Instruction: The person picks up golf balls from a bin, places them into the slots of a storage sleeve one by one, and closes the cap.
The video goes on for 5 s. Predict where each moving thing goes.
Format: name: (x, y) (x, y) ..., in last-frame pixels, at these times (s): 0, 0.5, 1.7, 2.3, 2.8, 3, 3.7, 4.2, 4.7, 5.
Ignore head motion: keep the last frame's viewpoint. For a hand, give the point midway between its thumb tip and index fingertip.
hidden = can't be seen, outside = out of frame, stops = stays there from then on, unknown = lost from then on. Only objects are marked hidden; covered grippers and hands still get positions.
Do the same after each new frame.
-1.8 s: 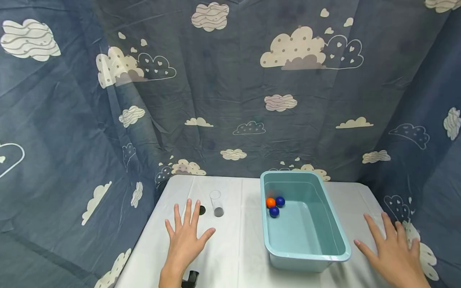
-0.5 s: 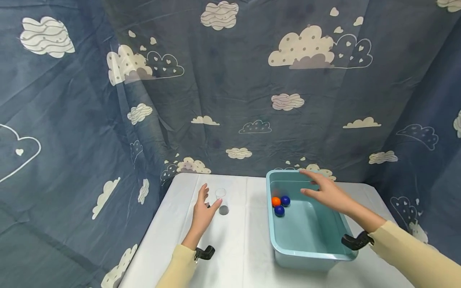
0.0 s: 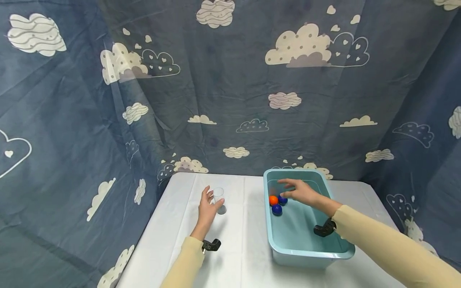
clear plastic sleeve: (220, 200) (221, 200) (225, 208) (227, 208) (230, 208) (232, 208) (238, 212) (235, 214) (237, 217) (237, 218)
blue golf ball: (277, 210) (277, 210) (276, 207) (277, 206) (277, 201) (278, 198) (262, 200) (254, 201) (251, 205) (250, 207)
left hand: (223, 191) (229, 194) (234, 208) (236, 208) (239, 208) (240, 209) (246, 215) (243, 217) (245, 220) (245, 220)
right hand: (285, 188) (281, 202) (282, 206) (282, 205) (282, 201) (283, 198) (267, 200) (260, 201) (257, 205) (256, 207)

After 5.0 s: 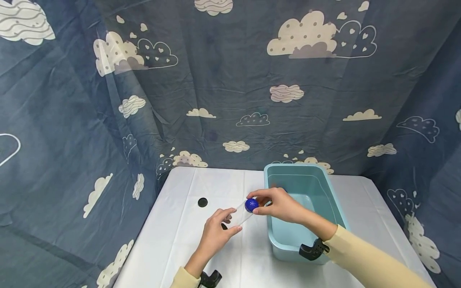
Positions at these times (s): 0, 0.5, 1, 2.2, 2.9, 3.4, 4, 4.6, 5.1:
blue golf ball: (251, 205) (251, 206) (228, 226) stops
right hand: (257, 204) (255, 205) (256, 204) (270, 181) (279, 183) (285, 191) (291, 198) stops

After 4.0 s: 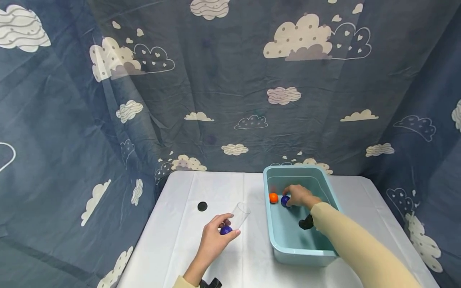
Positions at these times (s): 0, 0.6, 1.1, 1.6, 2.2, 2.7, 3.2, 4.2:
blue golf ball: (286, 201) (286, 204) (284, 204) (282, 202) (282, 199) (284, 194) (276, 196) (260, 203)
right hand: (291, 200) (291, 204) (289, 203) (288, 203) (287, 199) (287, 195) (280, 196) (264, 202)

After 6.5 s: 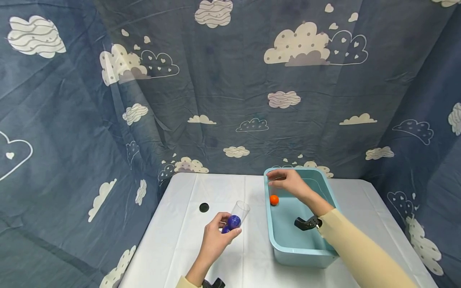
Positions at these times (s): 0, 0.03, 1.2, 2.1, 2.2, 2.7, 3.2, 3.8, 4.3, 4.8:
orange golf ball: (274, 200) (274, 200) (274, 200) (275, 207) (276, 206) (277, 202) (279, 197) (280, 193) (275, 194) (265, 199)
right hand: (274, 179) (275, 179) (282, 196) (282, 206) (282, 205) (284, 202) (285, 199) (284, 194) (279, 195) (269, 199)

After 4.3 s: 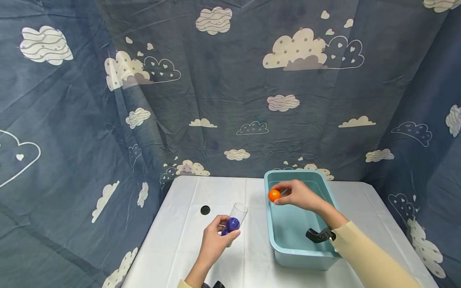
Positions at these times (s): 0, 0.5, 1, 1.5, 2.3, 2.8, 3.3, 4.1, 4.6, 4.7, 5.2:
clear plastic sleeve: (234, 222) (235, 223) (235, 224) (233, 226) (215, 227) (197, 229) (191, 233) (184, 236) (191, 235) (192, 235) (198, 229)
black round cap: (205, 210) (205, 210) (205, 210) (205, 210) (205, 210) (205, 210) (205, 210) (203, 217) (207, 223) (207, 221) (209, 210)
blue golf ball: (225, 232) (227, 232) (226, 233) (225, 236) (209, 236) (193, 238) (188, 242) (181, 246) (188, 244) (189, 243) (195, 239)
blue golf ball: (233, 224) (235, 225) (234, 225) (233, 228) (214, 228) (196, 231) (190, 235) (183, 238) (190, 237) (192, 236) (197, 232)
orange golf ball: (274, 195) (264, 200) (250, 205) (238, 218) (218, 215) (200, 219) (192, 224) (185, 227) (192, 226) (194, 226) (200, 220)
left hand: (242, 223) (243, 223) (243, 224) (242, 227) (224, 224) (207, 226) (201, 230) (193, 233) (200, 231) (201, 231) (207, 226)
right hand: (278, 196) (268, 200) (254, 205) (247, 211) (229, 194) (222, 188) (216, 200) (210, 218) (215, 225) (215, 223) (213, 213)

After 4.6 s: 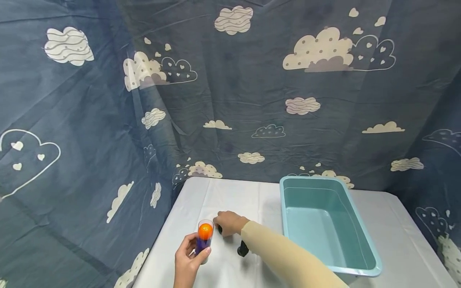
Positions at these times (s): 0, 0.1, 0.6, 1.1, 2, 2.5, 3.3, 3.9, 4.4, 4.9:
clear plastic sleeve: (204, 241) (205, 240) (211, 235) (219, 232) (234, 228) (239, 228) (242, 230) (243, 239) (243, 236) (241, 224)
black round cap: (220, 228) (220, 226) (222, 216) (232, 203) (252, 197) (248, 209) (253, 216) (254, 225) (256, 222) (250, 212)
blue golf ball: (200, 250) (202, 249) (207, 245) (215, 242) (230, 237) (234, 235) (236, 240) (237, 246) (235, 243) (235, 231)
blue golf ball: (203, 242) (205, 242) (210, 237) (218, 235) (234, 230) (238, 228) (241, 232) (243, 240) (242, 237) (240, 225)
orange golf ball: (205, 231) (207, 231) (213, 226) (221, 223) (237, 219) (242, 217) (246, 223) (247, 231) (248, 228) (245, 218)
left hand: (213, 237) (214, 237) (221, 232) (228, 230) (244, 227) (248, 225) (252, 231) (254, 236) (254, 233) (252, 223)
right hand: (227, 230) (227, 228) (226, 218) (234, 206) (260, 198) (257, 211) (256, 218) (257, 227) (258, 224) (265, 210)

